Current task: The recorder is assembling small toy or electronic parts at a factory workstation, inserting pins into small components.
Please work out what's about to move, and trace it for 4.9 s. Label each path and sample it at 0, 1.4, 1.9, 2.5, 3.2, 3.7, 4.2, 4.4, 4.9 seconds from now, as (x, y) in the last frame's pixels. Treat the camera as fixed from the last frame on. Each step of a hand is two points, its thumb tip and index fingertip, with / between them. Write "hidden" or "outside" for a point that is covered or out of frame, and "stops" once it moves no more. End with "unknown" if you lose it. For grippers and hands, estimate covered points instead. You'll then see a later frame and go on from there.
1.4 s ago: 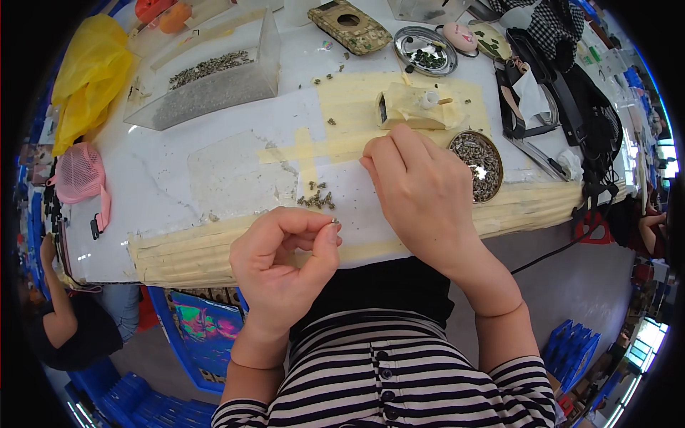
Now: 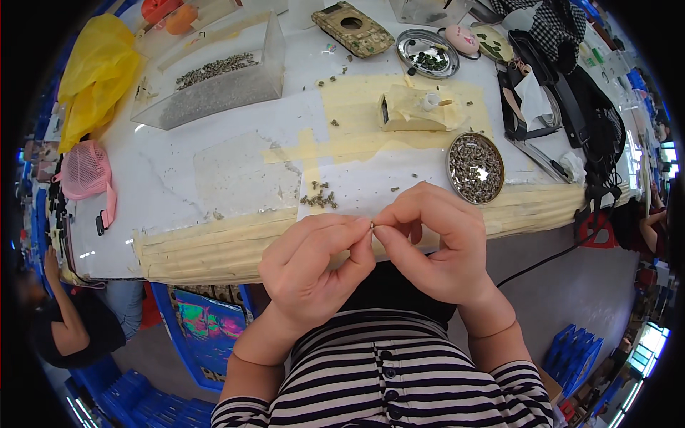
left hand: (362, 231)/(363, 221) (364, 240)/(364, 223) (362, 240)/(366, 223) (360, 243)/(361, 230) (360, 238)/(362, 226) (365, 240)/(366, 229) (364, 246)/(365, 232) (364, 242)/(367, 232) (363, 226)/(367, 214)
right hand: (383, 230)/(385, 225) (385, 236)/(387, 234) (384, 235)/(386, 231) (382, 239)/(381, 235) (383, 241)/(385, 236) (388, 240)/(390, 236) (388, 241)/(388, 236) (387, 241)/(390, 234) (402, 195)/(410, 190)

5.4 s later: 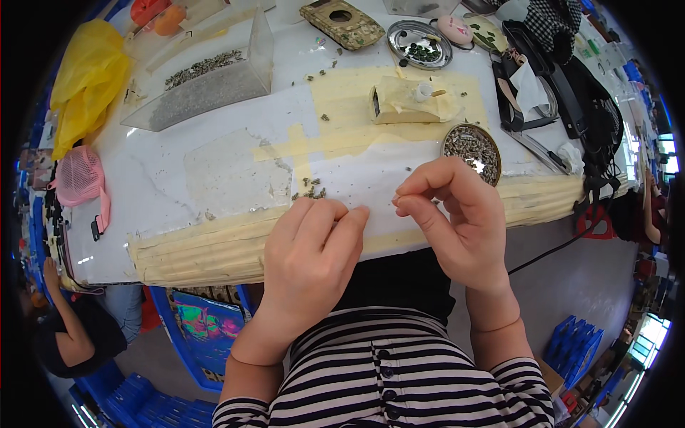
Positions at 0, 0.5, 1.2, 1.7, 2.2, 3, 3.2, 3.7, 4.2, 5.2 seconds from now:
small metal sleeve: (397, 197) hidden hidden hidden hidden hidden hidden hidden hidden (387, 237)
left hand: (349, 227)/(364, 210) (356, 227)/(357, 208) (359, 234)/(354, 231) (337, 214)/(351, 232) (337, 211)/(353, 230) (353, 230)/(355, 218) (356, 230)/(356, 221) (348, 226)/(344, 217) (356, 217)/(360, 209) (334, 206)/(357, 219)
right hand: (402, 202)/(406, 192) (397, 217)/(392, 187) (386, 221)/(388, 197) (381, 225)/(375, 210) (381, 215)/(368, 204) (380, 222)/(369, 213) (378, 223)/(370, 215) (398, 206)/(397, 203) (414, 207)/(413, 204) (382, 231)/(394, 219)

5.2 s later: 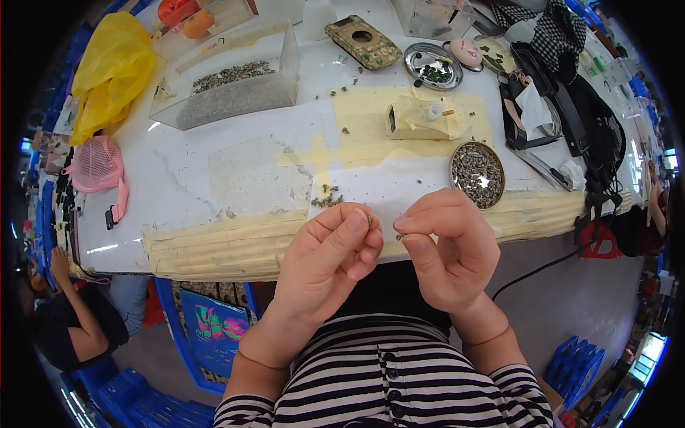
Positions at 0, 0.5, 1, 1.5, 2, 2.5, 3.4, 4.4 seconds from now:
small green and metal component: (370, 221) (363, 191) (355, 164) (365, 172) (375, 181) (386, 191) (382, 205) (391, 222)
small metal sleeve: (398, 236) (392, 245) (431, 222) (442, 214) (441, 202) (428, 222) (427, 213) (397, 220)
left hand: (351, 211)/(371, 224) (354, 220)/(368, 207) (321, 208)/(320, 196) (354, 174)/(353, 167) (345, 172)/(345, 165) (373, 195)/(378, 183) (376, 218)/(374, 204) (383, 233)/(384, 221)
right hand: (393, 234)/(404, 223) (387, 241)/(395, 229) (435, 220)/(433, 212) (447, 210)/(442, 205) (450, 196)/(438, 199) (431, 219)/(429, 207) (434, 210)/(423, 204) (394, 221)/(401, 210)

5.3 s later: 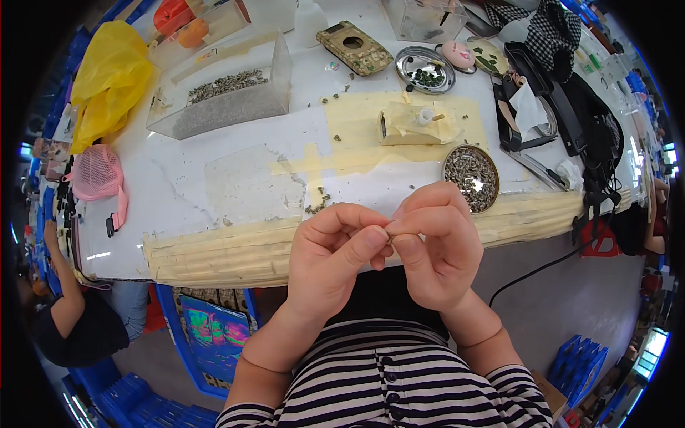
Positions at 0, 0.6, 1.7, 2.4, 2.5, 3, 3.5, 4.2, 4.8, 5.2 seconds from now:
small metal sleeve: (390, 240) (391, 228) (391, 216) (394, 222) stops
left hand: (368, 231)/(379, 225) (361, 223)/(376, 233) (363, 210)/(380, 216) (361, 217)/(381, 228) stops
right hand: (384, 236)/(390, 226) (390, 229)/(394, 222) (394, 218)/(392, 207) (403, 216)/(391, 213) stops

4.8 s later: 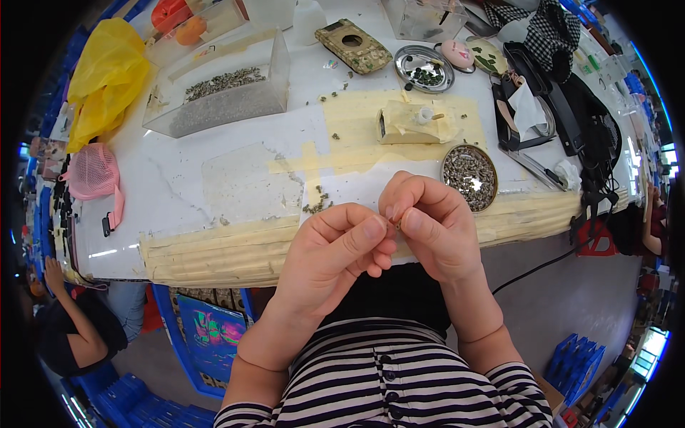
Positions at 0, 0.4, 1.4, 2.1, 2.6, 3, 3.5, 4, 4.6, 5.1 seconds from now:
small green and metal component: hidden hidden hidden (379, 224) (379, 225) (377, 227) (382, 253) (360, 233) (359, 199) (356, 193)
left hand: (364, 219)/(381, 230) (363, 218)/(381, 227) (369, 222)/(379, 223) (366, 235)/(371, 224) (368, 236)/(371, 227) (368, 237)/(370, 230) (372, 259)/(377, 250) (349, 242)/(355, 230) (349, 207)/(358, 198) (347, 205)/(353, 191)
right hand: (401, 217)/(395, 215) (404, 215)/(389, 216) (387, 221)/(391, 214) (383, 224)/(391, 217) (386, 224)/(388, 216) (386, 223)/(387, 216) (385, 247)/(387, 237) (431, 197)/(438, 192) (409, 195)/(419, 188) (379, 218)/(381, 206)

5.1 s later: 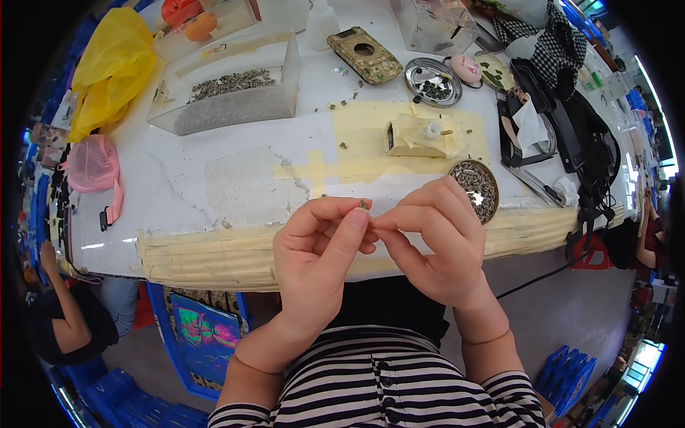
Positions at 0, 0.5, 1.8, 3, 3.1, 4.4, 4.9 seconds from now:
small green and metal component: (363, 204) (358, 205) (374, 215) (374, 214) (373, 214) (361, 202) (376, 208)
short wooden applicator stick: (446, 132) (446, 132) (423, 217) (417, 218) (418, 216) (446, 123) (446, 123)
left hand: (353, 216)/(359, 202) (356, 219)/(354, 203) (366, 223)/(369, 213) (367, 225)/(368, 214) (367, 227)/(368, 212) (353, 214)/(358, 202) (366, 220)/(371, 206)
right hand: (383, 229)/(387, 218) (390, 219)/(398, 208) (427, 212)/(422, 202) (420, 213)/(420, 205) (424, 211)/(420, 206) (415, 213)/(423, 202) (384, 231)/(387, 219)

